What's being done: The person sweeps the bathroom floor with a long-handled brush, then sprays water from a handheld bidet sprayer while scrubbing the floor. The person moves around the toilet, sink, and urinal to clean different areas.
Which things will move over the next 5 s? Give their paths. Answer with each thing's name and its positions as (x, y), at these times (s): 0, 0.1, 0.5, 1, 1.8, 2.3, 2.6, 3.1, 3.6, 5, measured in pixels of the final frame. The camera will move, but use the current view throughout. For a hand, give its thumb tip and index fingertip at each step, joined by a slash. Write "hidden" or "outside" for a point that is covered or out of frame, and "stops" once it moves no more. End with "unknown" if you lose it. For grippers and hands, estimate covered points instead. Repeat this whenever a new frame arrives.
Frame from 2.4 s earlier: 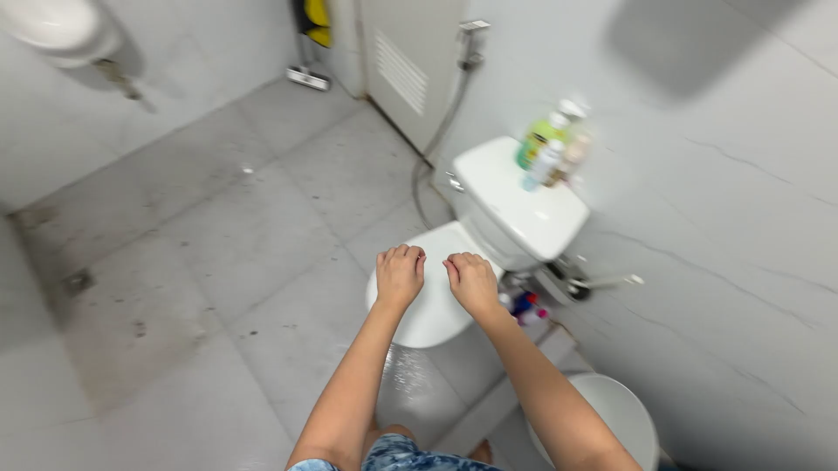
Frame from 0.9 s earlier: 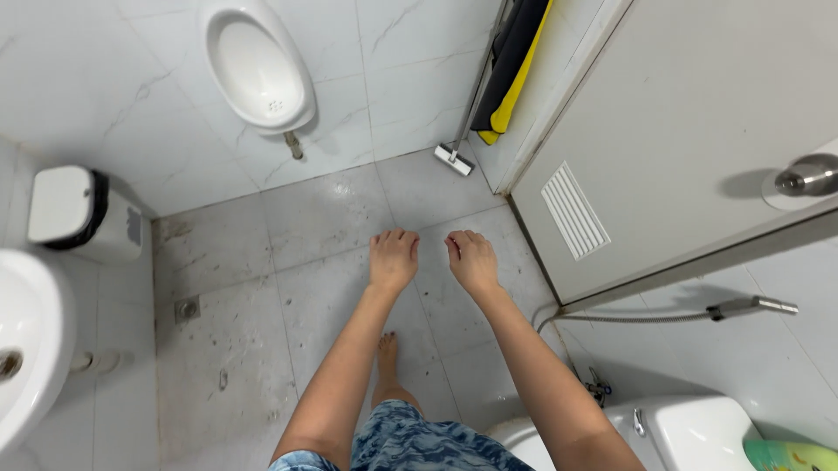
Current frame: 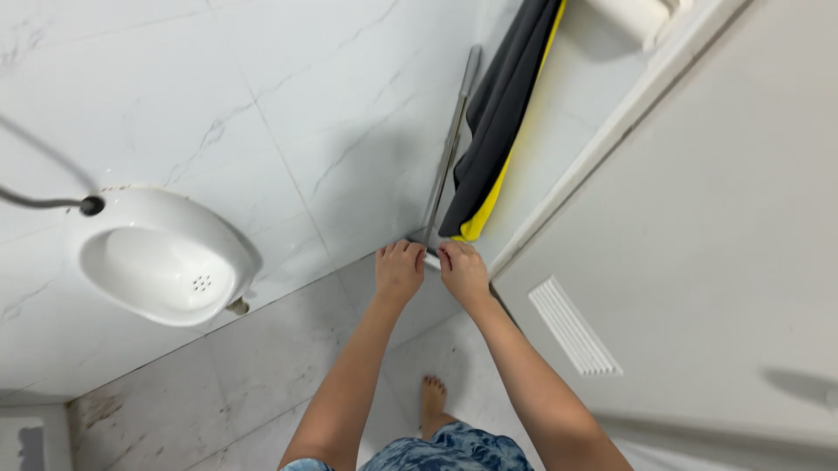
long-handled floor brush: (448, 157) (448, 157) (448, 157) (444, 209) (437, 232) (456, 280) (472, 347) outside outside outside
left hand: (421, 253)/(421, 250) (424, 233)/(424, 232) (432, 192)/(431, 180) (434, 166)/(435, 143) (447, 184)/(459, 165) (482, 273)/(484, 266) (491, 368)/(501, 363) outside outside (293, 462)/(294, 455)
right hand: (441, 252)/(442, 250) (443, 232)/(444, 229) (439, 178)/(441, 171) (441, 140)/(455, 128) (456, 151)/(455, 162) (507, 219)/(497, 232) (548, 321)/(529, 333) outside outside (299, 446)/(306, 444)

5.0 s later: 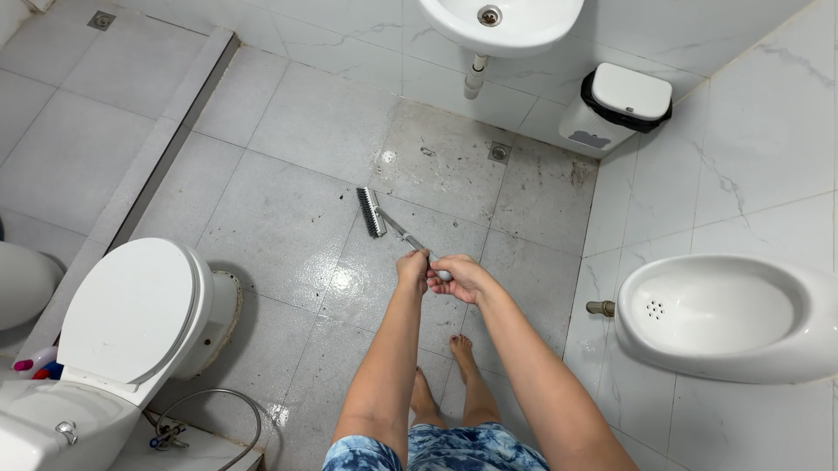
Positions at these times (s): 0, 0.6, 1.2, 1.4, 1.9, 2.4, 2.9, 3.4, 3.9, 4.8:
long-handled floor brush: (406, 237) (404, 191) (423, 134) (432, 124) (468, 126) (496, 143) (513, 148) (516, 148) (540, 152) (551, 174)
left hand: (426, 249)/(429, 252) (432, 229)/(427, 222) (445, 167)/(441, 173) (459, 153)/(447, 166) (490, 155)/(477, 168) (514, 175)/(498, 188) (521, 181)/(522, 196) (529, 174)/(509, 186) (537, 167)/(527, 181) (549, 209)/(540, 207)
right hand: (434, 263)/(431, 267) (435, 229)/(428, 228) (447, 173)/(445, 171) (451, 162)/(450, 161) (480, 167)/(479, 166) (501, 185)/(498, 184) (512, 192)/(505, 199) (515, 180)/(507, 185) (523, 176)/(515, 179) (545, 201)/(539, 207)

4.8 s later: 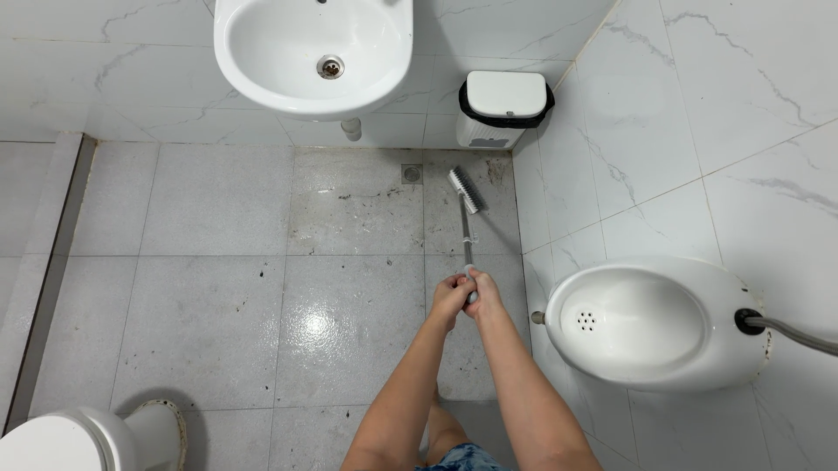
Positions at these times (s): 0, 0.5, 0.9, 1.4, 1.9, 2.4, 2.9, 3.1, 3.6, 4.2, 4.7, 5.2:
long-handled floor brush: (466, 238) (477, 229) (443, 216) (410, 220) (440, 230) (430, 233) (401, 240) (374, 260) (298, 341) (273, 352) (314, 326) (381, 276)
left hand: (473, 283)/(466, 277) (466, 269)/(457, 267) (438, 263)/(425, 265) (412, 271)/(408, 273) (430, 275)/(419, 274) (421, 278)/(412, 278) (412, 280)/(404, 284) (400, 291)/(392, 294) (331, 335)/(347, 331) (306, 372)/(325, 368) (375, 358)/(364, 358) (433, 322)/(417, 322)
right hand: (470, 266)/(465, 275) (474, 257)/(464, 265) (441, 249)/(435, 261) (415, 254)/(412, 260) (436, 262)/(430, 266) (426, 261)/(412, 277) (412, 279)/(408, 282) (405, 294)/(399, 297) (340, 361)/(345, 349) (320, 384)/(326, 385) (358, 354)/(370, 368) (416, 325)/(420, 316)

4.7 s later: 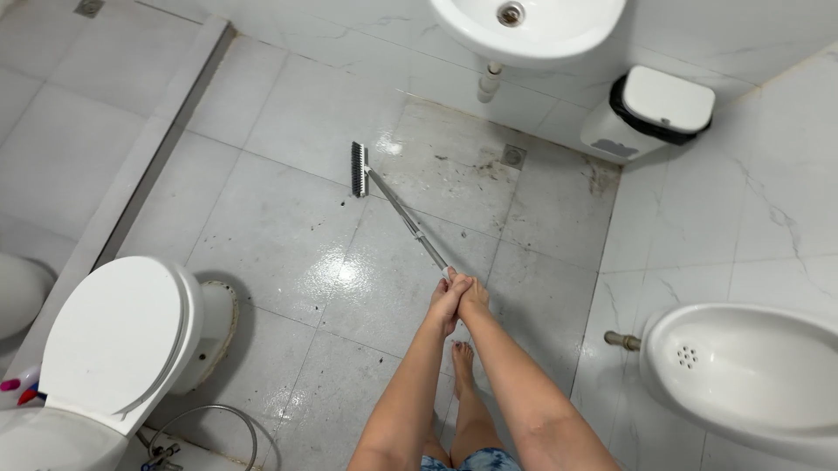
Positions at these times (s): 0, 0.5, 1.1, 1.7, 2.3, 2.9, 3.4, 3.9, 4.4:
long-handled floor brush: (416, 233) (491, 211) (526, 212) (490, 205) (506, 207) (531, 223) (538, 250) (545, 206) (511, 224)
left hand: (468, 278)/(447, 279) (533, 268)/(506, 266) (559, 269)/(533, 266) (516, 250)/(496, 251) (535, 257)/(519, 263) (552, 264)/(538, 278) (550, 290)/(540, 309) (541, 249)/(546, 257) (513, 266)/(514, 257)
right hand: (449, 272)/(451, 289) (509, 267)/(511, 262) (536, 268)/(540, 255) (506, 246)/(500, 256) (515, 262)/(516, 257) (531, 265)/(529, 264) (532, 289)/(525, 299) (544, 249)/(546, 244) (523, 274)/(522, 266)

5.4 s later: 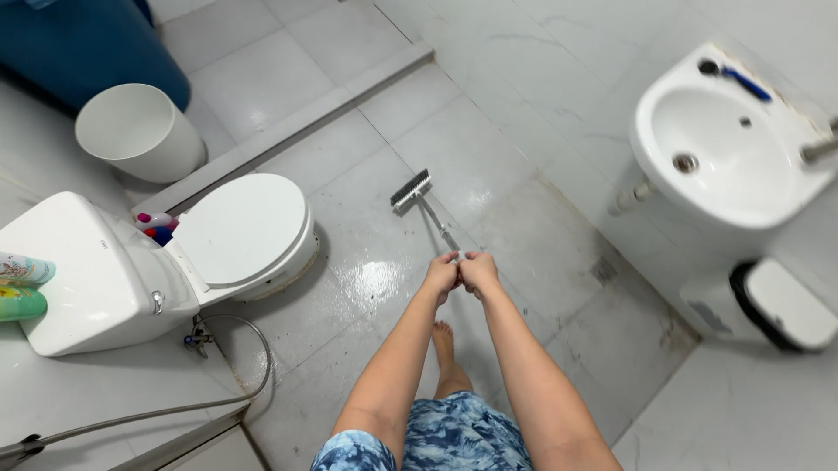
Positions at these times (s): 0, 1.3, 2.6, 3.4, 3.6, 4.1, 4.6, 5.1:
long-handled floor brush: (443, 230) (376, 93) (237, 283) (233, 356) (237, 360) (242, 353) (258, 310) (294, 302)
chrome handheld bidet sprayer: (10, 450) (10, 450) (10, 450) (136, 348) (139, 353) (133, 332) (274, 294) (307, 290)
left hand: (460, 268)/(458, 252) (390, 131)/(391, 122) (239, 275)/(240, 275) (227, 346)/(227, 348) (232, 350)/(232, 350) (243, 343)/(242, 342) (259, 296)/(257, 297) (304, 289)/(302, 289)
right hand: (463, 265)/(468, 254) (386, 88)/(387, 87) (179, 268)/(174, 274) (164, 351)/(146, 337) (169, 357)/(152, 348) (169, 336)/(154, 328) (300, 295)/(303, 299) (330, 295)/(331, 298)

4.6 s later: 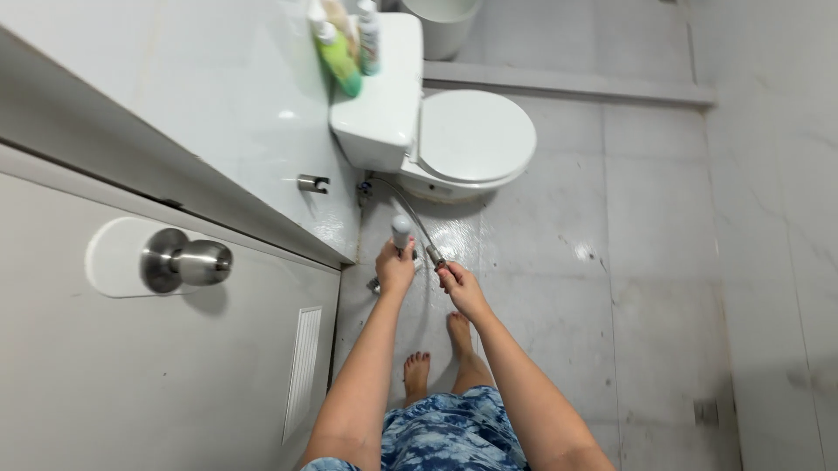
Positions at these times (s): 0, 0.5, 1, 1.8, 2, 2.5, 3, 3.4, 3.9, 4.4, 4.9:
long-handled floor brush: (399, 251) (431, 272) (436, 294) (448, 303) (448, 297) (470, 295) (495, 279) (497, 267) (492, 270) (469, 278) (454, 269)
chrome handheld bidet sprayer: (439, 263) (466, 285) (461, 287) (444, 275) (442, 269) (463, 247) (477, 252) (482, 273) (474, 273) (442, 270) (414, 267)
left hand: (411, 242)/(407, 240) (449, 270)/(445, 267) (437, 295)/(450, 281) (460, 281)/(461, 287) (454, 271)/(454, 272) (472, 253)/(462, 251) (477, 261)/(464, 253) (480, 280)/(477, 273) (466, 277)/(464, 271) (437, 275)/(436, 273) (412, 278)/(408, 273)
right hand: (440, 271)/(437, 275) (463, 295)/(459, 294) (460, 291)/(453, 289) (443, 282)/(449, 273) (459, 282)/(475, 292) (481, 288)/(473, 294) (501, 276)/(502, 280) (497, 282)/(500, 283) (491, 306)/(492, 307) (480, 314)/(478, 314) (474, 293)/(475, 298)

